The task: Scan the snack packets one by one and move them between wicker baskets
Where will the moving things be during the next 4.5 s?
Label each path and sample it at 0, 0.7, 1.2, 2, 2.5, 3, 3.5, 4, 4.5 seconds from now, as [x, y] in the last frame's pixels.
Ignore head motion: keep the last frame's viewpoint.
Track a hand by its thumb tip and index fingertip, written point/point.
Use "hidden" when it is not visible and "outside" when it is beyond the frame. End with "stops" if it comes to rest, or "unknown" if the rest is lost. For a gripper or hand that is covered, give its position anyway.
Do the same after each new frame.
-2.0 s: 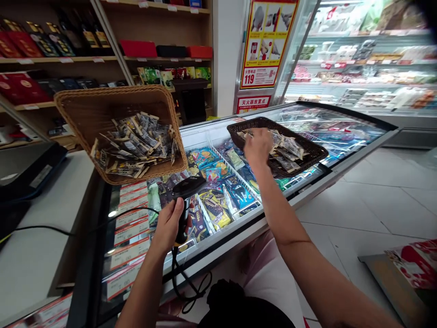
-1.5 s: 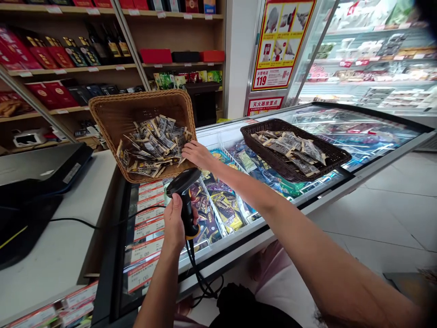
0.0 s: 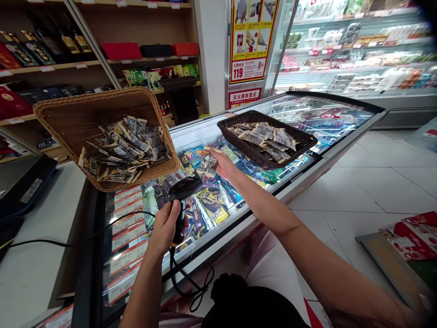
black handheld barcode scanner: [182, 200] [184, 200] [182, 202] [159, 201] [163, 201] [174, 201] [185, 204] stops
small snack packet: [208, 163] [209, 163] [285, 132] hidden hidden hidden hidden hidden hidden
small snack packet: hidden hidden hidden hidden [197, 160] [207, 163] [210, 159] [207, 166] [277, 128]
left hand: [179, 199]/[187, 208] [182, 200]/[188, 209] [179, 200]/[187, 209] [147, 204]/[170, 203] [154, 199]/[173, 199] [167, 198]/[180, 204] [182, 203]/[190, 211] [182, 204]/[191, 210] [179, 202]/[188, 209]
right hand: [206, 147]/[207, 149] [211, 148]/[211, 147] [300, 124]/[300, 115] [147, 149]/[142, 153] [197, 152]/[201, 149] [210, 169]/[212, 157] [205, 148]/[209, 152] [199, 156]/[204, 158] [273, 126]/[283, 121]

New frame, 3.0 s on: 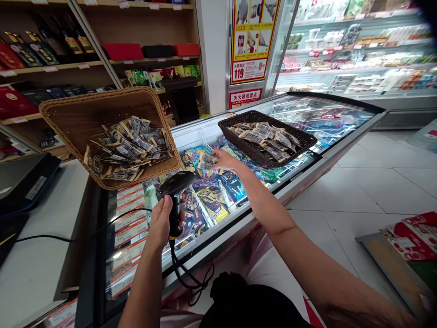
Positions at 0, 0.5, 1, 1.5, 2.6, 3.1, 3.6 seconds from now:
black handheld barcode scanner: [175, 198] [187, 201] [187, 200] [184, 200] [157, 197] [167, 195] [171, 196]
small snack packet: [208, 162] [211, 158] [207, 165] [277, 128] hidden hidden hidden
small snack packet: hidden hidden hidden hidden [159, 148] [197, 161] [202, 161]
left hand: [169, 195]/[182, 202] [184, 200]/[191, 208] [184, 200]/[191, 207] [180, 199]/[188, 206] [146, 195]/[166, 197] [159, 192]/[173, 197] [161, 193]/[175, 198]
right hand: [211, 168]/[212, 156] [206, 147]/[210, 151] [200, 155]/[205, 157] [273, 125]/[283, 121] [166, 150]/[161, 146] [197, 164]/[202, 160] [206, 161]/[203, 157]

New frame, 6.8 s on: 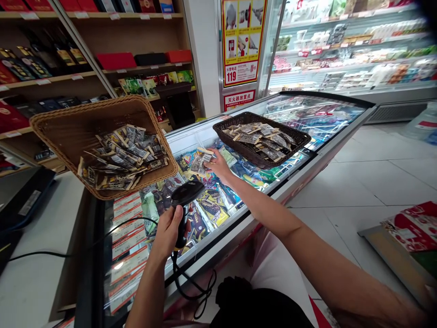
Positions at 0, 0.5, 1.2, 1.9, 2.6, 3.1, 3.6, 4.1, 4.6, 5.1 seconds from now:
black handheld barcode scanner: [184, 204] [184, 205] [185, 205] [185, 206] [186, 205] [180, 205] [170, 203] [142, 210] [156, 205] [173, 203]
small snack packet: [201, 161] [200, 166] [197, 170] [199, 169] [204, 167] [209, 157] hidden hidden hidden hidden
small snack packet: hidden hidden hidden hidden hidden hidden hidden hidden [186, 170] [199, 167]
left hand: [183, 203]/[191, 211] [184, 204]/[190, 214] [183, 204]/[191, 212] [183, 205]/[191, 213] [185, 205]/[189, 215] [178, 203]/[185, 211] [166, 203]/[174, 213] [133, 207]/[152, 214] [151, 201]/[165, 208] [171, 200]/[177, 211]
right hand: [201, 163]/[205, 151] [202, 168]/[203, 155] [198, 165]/[205, 161] [200, 164]/[202, 163] [203, 162]/[205, 160] [210, 151]/[211, 148] unknown

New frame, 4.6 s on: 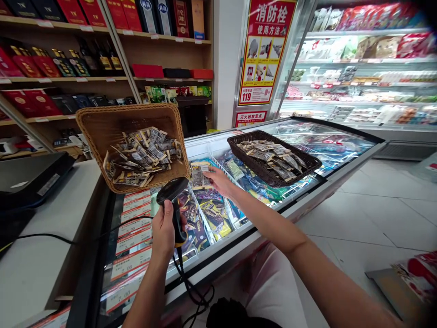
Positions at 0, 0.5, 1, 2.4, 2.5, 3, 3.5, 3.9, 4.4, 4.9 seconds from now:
black handheld barcode scanner: [173, 203] [188, 204] [196, 206] [190, 205] [188, 205] [161, 204] [166, 204] [182, 204] [196, 207] [196, 207]
small snack packet: [201, 175] [212, 174] [214, 172] [265, 142] hidden hidden hidden hidden hidden hidden
small snack packet: hidden hidden hidden hidden hidden hidden [181, 170] [210, 171] [213, 170] [213, 169]
left hand: [172, 198]/[179, 208] [188, 201]/[189, 214] [196, 205]/[196, 216] [190, 204]/[192, 213] [188, 203]/[189, 215] [157, 199]/[170, 207] [162, 199]/[173, 207] [180, 201]/[184, 210] [196, 207]/[198, 217] [196, 207]/[198, 217]
right hand: [200, 171]/[206, 172] [216, 171]/[218, 165] [217, 169]/[220, 164] [274, 135]/[277, 130] [275, 137]/[282, 131] [164, 174]/[158, 173] [185, 168]/[188, 170] [214, 164]/[219, 169] [219, 162]/[223, 168] [219, 161]/[225, 169]

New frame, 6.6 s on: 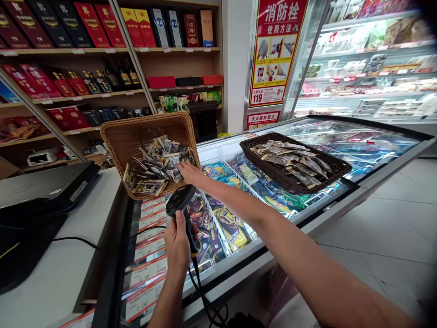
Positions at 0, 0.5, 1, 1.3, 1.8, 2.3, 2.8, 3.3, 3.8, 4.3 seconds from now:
black handheld barcode scanner: [183, 211] [182, 213] [199, 213] [205, 213] [207, 214] [209, 215] [203, 215] [202, 214] [183, 213] [182, 213]
small snack packet: [175, 174] [179, 174] [205, 176] [222, 177] [223, 176] [223, 176] [258, 149] hidden hidden hidden
left hand: [180, 209]/[188, 219] [180, 210]/[188, 217] [196, 210]/[199, 221] [205, 212]/[206, 224] [208, 214]/[210, 224] [210, 214]/[211, 225] [203, 212]/[204, 219] [202, 213]/[203, 222] [179, 212]/[189, 218] [178, 213]/[189, 216]

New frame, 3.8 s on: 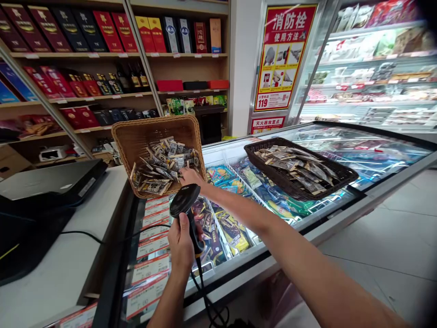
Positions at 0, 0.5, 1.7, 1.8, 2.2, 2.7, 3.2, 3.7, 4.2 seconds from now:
black handheld barcode scanner: [187, 212] [186, 212] [214, 216] [214, 217] [212, 215] [211, 215] [192, 213] [182, 214] [193, 212]
small snack packet: hidden [185, 172] [229, 176] [230, 176] [231, 174] [302, 145] hidden hidden hidden
small snack packet: hidden hidden hidden hidden hidden hidden hidden [165, 171] [217, 183]
left hand: [183, 211]/[193, 218] [182, 212]/[193, 216] [215, 215]/[216, 226] [216, 215]/[217, 227] [213, 214]/[214, 223] [215, 214]/[213, 221] [192, 209]/[196, 222] [178, 212]/[188, 221] [192, 209]/[197, 217]
right hand: [180, 177]/[177, 173] [188, 175]/[192, 172] [231, 171]/[236, 179] unknown

